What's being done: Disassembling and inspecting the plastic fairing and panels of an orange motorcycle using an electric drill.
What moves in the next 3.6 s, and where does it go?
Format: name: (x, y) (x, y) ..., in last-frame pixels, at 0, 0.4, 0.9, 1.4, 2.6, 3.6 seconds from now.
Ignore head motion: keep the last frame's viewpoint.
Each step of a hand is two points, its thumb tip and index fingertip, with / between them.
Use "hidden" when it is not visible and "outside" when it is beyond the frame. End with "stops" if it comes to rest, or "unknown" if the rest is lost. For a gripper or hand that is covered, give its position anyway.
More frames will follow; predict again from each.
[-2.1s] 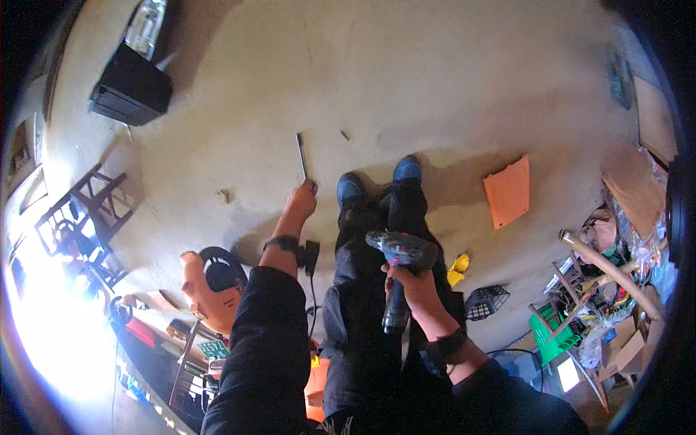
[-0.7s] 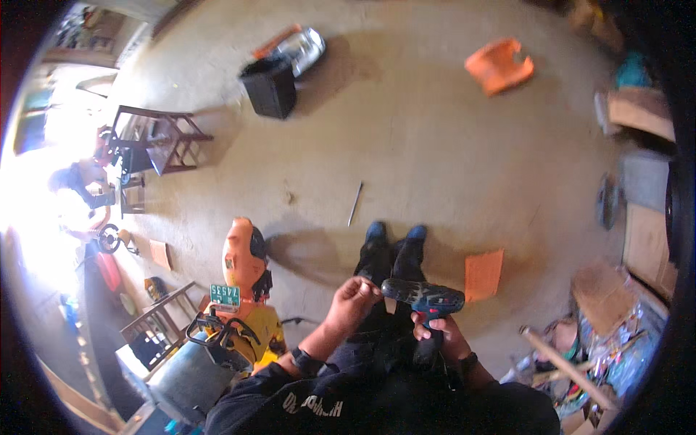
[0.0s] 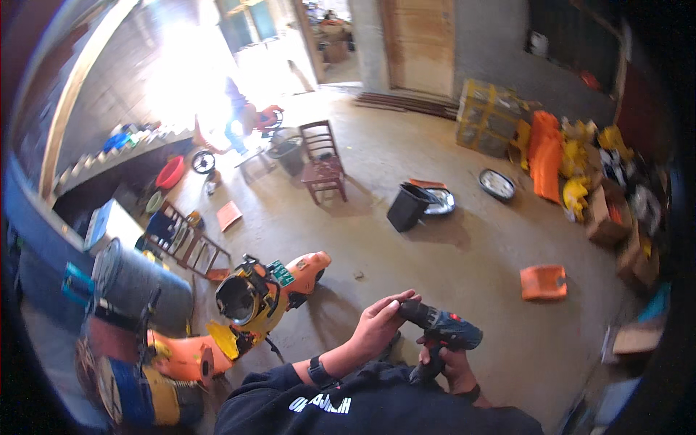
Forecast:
cordless electric drill: (444, 331) (382, 358) (275, 394) (214, 418) (180, 361) (222, 322)
left hand: (394, 301)/(410, 299) (317, 333)/(325, 340) (218, 364)/(227, 361) (188, 415)/(183, 411) (161, 376)/(162, 372) (207, 380)/(211, 380)
right hand: (443, 352)/(430, 328) (378, 380)/(371, 359) (287, 397)/(262, 372) (228, 418)/(197, 410) (183, 352)/(161, 359) (224, 323)/(220, 314)

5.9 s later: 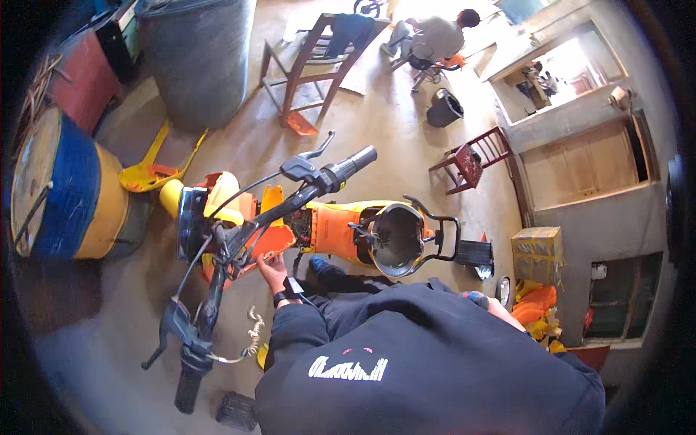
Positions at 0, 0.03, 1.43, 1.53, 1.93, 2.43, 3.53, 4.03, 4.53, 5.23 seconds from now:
cordless electric drill: (474, 299) (476, 297) (378, 304) (370, 311) (361, 323) (360, 324) (336, 336) (344, 341) (357, 333) (298, 297)
orange plastic fairing panel with ignition cable: (268, 241) (268, 241) (273, 303) (275, 302) (271, 300) (269, 298) (268, 284) (270, 286) (263, 296) (264, 296)
left hand: (259, 255)/(264, 251) (261, 257)/(266, 253) (291, 309)/(286, 308) (296, 312)/(279, 306) (285, 309)/(269, 303) (284, 306)/(280, 303) (289, 299)/(277, 295) (286, 301)/(276, 296) (277, 306)/(272, 306) (286, 300)/(244, 304)
right hand: (468, 314)/(467, 291) (469, 312)/(468, 289) (399, 322)/(372, 312) (391, 329)/(366, 320) (380, 341)/(356, 328) (379, 344)/(356, 330) (363, 345)/(321, 349) (366, 344)/(323, 332) (379, 329)/(332, 324) (322, 312)/(298, 308)

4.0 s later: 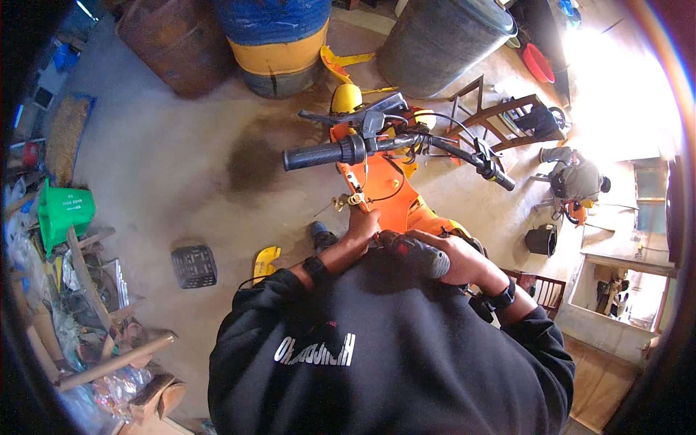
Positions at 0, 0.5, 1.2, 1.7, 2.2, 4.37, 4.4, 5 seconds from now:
cordless electric drill: (418, 254) (434, 258) (443, 201) (432, 195) (435, 178) (433, 203) (434, 202) (422, 186)
orange plastic fairing panel with ignition cable: (383, 192) (376, 189) (368, 193) (370, 194) (381, 193) (365, 203) (365, 202) (364, 197)
left hand: (378, 213)/(373, 205) (372, 208)/(369, 204) (376, 214)/(346, 188) (373, 204)/(340, 185) (383, 210)/(348, 188) (371, 218)/(347, 196) stops
right hand: (427, 271)/(413, 235) (443, 269)/(427, 233) (429, 221)/(420, 204) (424, 215)/(413, 196) (429, 198)/(420, 184) (418, 219)/(409, 203) (418, 219)/(412, 206) (408, 203)/(402, 193)

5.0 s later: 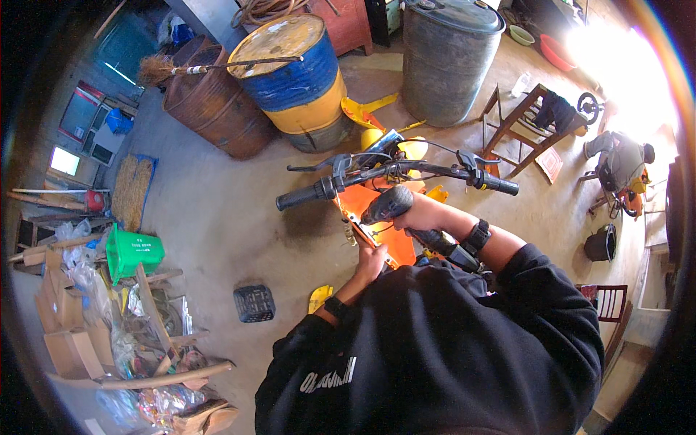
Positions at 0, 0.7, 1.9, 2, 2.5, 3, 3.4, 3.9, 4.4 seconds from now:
cordless electric drill: (391, 207) (460, 227) (482, 288) (479, 287) (467, 288) (470, 288) (467, 288) (479, 288) (479, 288)
orange plastic fairing panel with ignition cable: (378, 228) (381, 224) (367, 223) (366, 223) (356, 231) (360, 234) (359, 233) (392, 222) (438, 235)
keys on a coiled cord: (349, 234) (349, 234) (338, 225) (338, 226) (329, 231) (333, 231) (332, 229) (361, 222) hidden
left hand: (383, 246)/(364, 226) (387, 239)/(380, 226) (361, 240)/(365, 238) (359, 241)/(362, 237) (349, 248)/(353, 246) (353, 249)/(356, 246) (351, 248)/(352, 243) (382, 235)/(385, 235) (381, 230)/(384, 218)
right hand: (396, 225)/(392, 218) (465, 248)/(454, 225) (481, 299)/(489, 282) (478, 297)/(486, 279) (466, 299)/(482, 277) (464, 307)/(485, 281) (467, 305)/(483, 286) (420, 269)/(422, 243) (468, 261)/(468, 259)

